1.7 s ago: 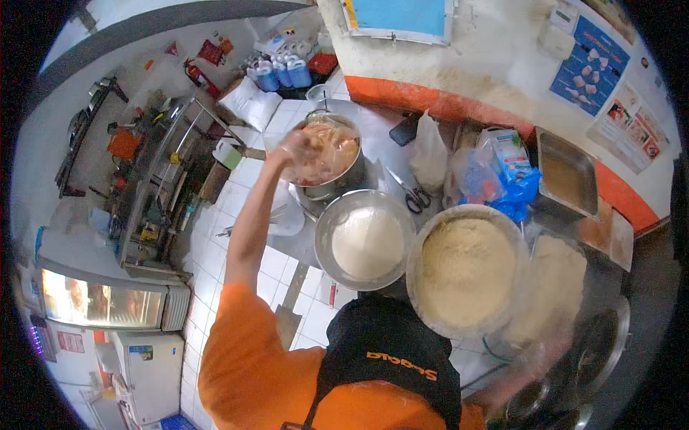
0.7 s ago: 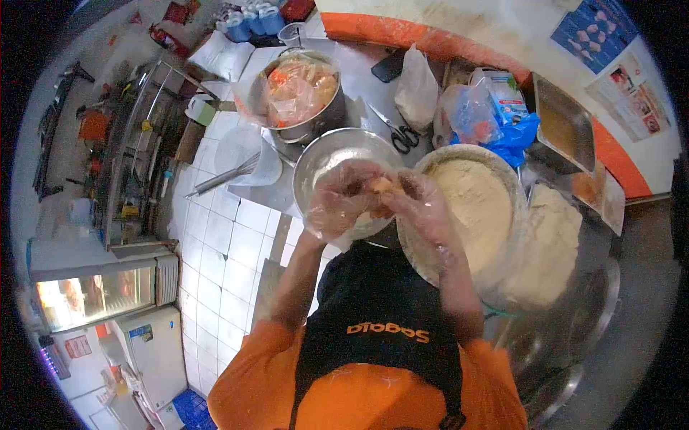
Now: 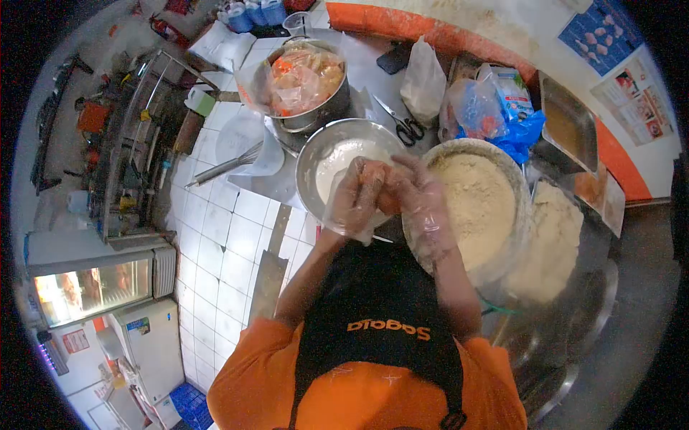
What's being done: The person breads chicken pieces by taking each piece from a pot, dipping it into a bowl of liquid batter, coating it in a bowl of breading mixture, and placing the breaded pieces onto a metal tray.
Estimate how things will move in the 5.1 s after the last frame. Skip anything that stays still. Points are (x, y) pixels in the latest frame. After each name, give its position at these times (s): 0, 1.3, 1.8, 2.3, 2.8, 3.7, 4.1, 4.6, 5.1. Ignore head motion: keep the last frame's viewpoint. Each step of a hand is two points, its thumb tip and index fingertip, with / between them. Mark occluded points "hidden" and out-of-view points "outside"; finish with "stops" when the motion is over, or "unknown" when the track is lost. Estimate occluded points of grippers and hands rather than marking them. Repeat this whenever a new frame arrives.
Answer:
chicken piece: (378, 183) (346, 167) (352, 181) (351, 172) (393, 171) (439, 191) (453, 198) hidden hidden
left hand: (379, 172)/(384, 169) (346, 161)/(347, 164) (350, 172)/(346, 166) (352, 160)/(352, 159) (404, 157)/(402, 153) (451, 171)/(461, 151) (448, 202)/(464, 185) (449, 177)/(464, 159) (440, 187)/(460, 167)
right hand: (395, 169)/(392, 169) (491, 205)/(490, 198) (489, 200)/(494, 190) (443, 211)/(459, 178) (453, 225)/(460, 204) (456, 217)/(468, 213) (461, 219)/(467, 202) (480, 196)/(483, 188) (455, 239)/(472, 230)

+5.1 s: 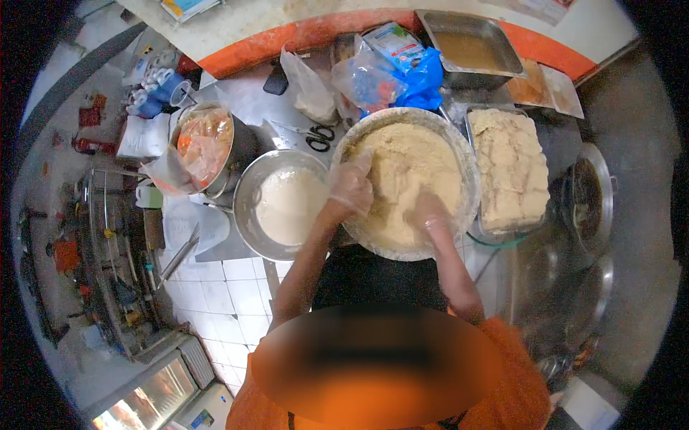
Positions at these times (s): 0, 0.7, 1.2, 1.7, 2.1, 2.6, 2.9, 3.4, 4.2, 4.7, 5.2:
chicken piece: hidden hidden hidden (432, 176) (492, 134) (490, 132) hidden hidden hidden hidden hidden
left hand: (361, 177)/(370, 148) (380, 181)/(384, 161) (353, 214)/(356, 200) (326, 226)/(332, 195) (290, 243)/(292, 202) (286, 254)/(285, 214) (271, 249)/(265, 214) (188, 159)/(187, 143) (214, 153)/(211, 151) (217, 155)/(214, 147) (186, 164)/(182, 156)
right hand: (406, 213)/(419, 197) (392, 188)/(392, 169) (398, 170)/(399, 164) (429, 154)/(428, 150) (503, 129)/(501, 122) (505, 131)/(514, 129) (482, 131)/(495, 118) (503, 149)/(514, 130) (422, 209)/(424, 192) (396, 209)/(391, 195) (572, 172)/(574, 173)

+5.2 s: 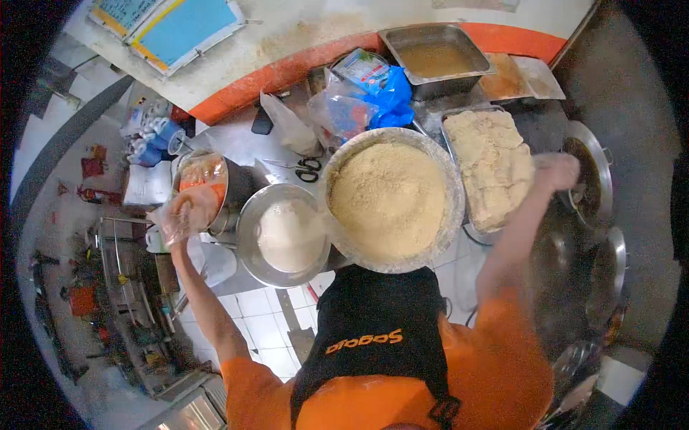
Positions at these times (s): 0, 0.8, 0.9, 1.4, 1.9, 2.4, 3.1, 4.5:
chicken piece: (200, 201) (302, 225) (298, 225) (280, 229) (290, 252) (282, 240) (285, 214) hidden
left hand: (189, 206)/(184, 199) (279, 220)/(288, 216) (276, 222)/(288, 220) (262, 233)/(263, 228) (297, 253)/(290, 251) (285, 234)/(276, 235) (294, 208)/(281, 212) (354, 213)/(354, 194)
right hand: (556, 153)/(559, 154) (302, 217)/(299, 210) (302, 215)/(299, 209) (311, 210)/(308, 202) (373, 185)/(370, 179) (371, 216)/(361, 184) (381, 223)/(373, 204) (389, 198)/(394, 186)

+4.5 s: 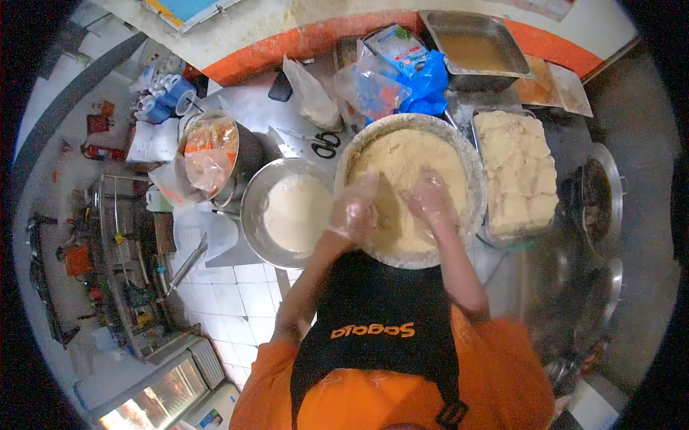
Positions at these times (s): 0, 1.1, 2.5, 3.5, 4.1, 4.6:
chicken piece: hidden (402, 192) (520, 178) hidden hidden hidden
left hand: (373, 201)/(376, 181) (382, 198)/(386, 173) (322, 235)/(312, 198) (215, 161)/(216, 151) (185, 152)/(187, 144) (157, 147)/(160, 144)
right hand: (409, 188)/(416, 176) (398, 213)/(409, 199) (511, 173)/(520, 164) (511, 206)/(512, 198) (512, 224)/(512, 215) (461, 187)/(462, 176)

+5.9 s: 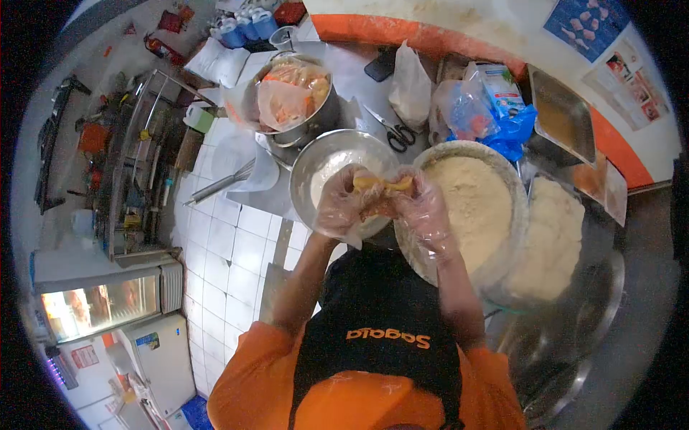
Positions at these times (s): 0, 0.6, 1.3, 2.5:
chicken piece: (382, 189) (352, 187) (340, 191) (457, 203)
left hand: (378, 187)/(373, 175) (351, 180)/(349, 174) (343, 188)/(338, 182) (443, 196)/(440, 185)
right hand: (389, 189)/(392, 180) (417, 186)/(427, 160) (437, 218)/(439, 184) (462, 236)/(480, 225)

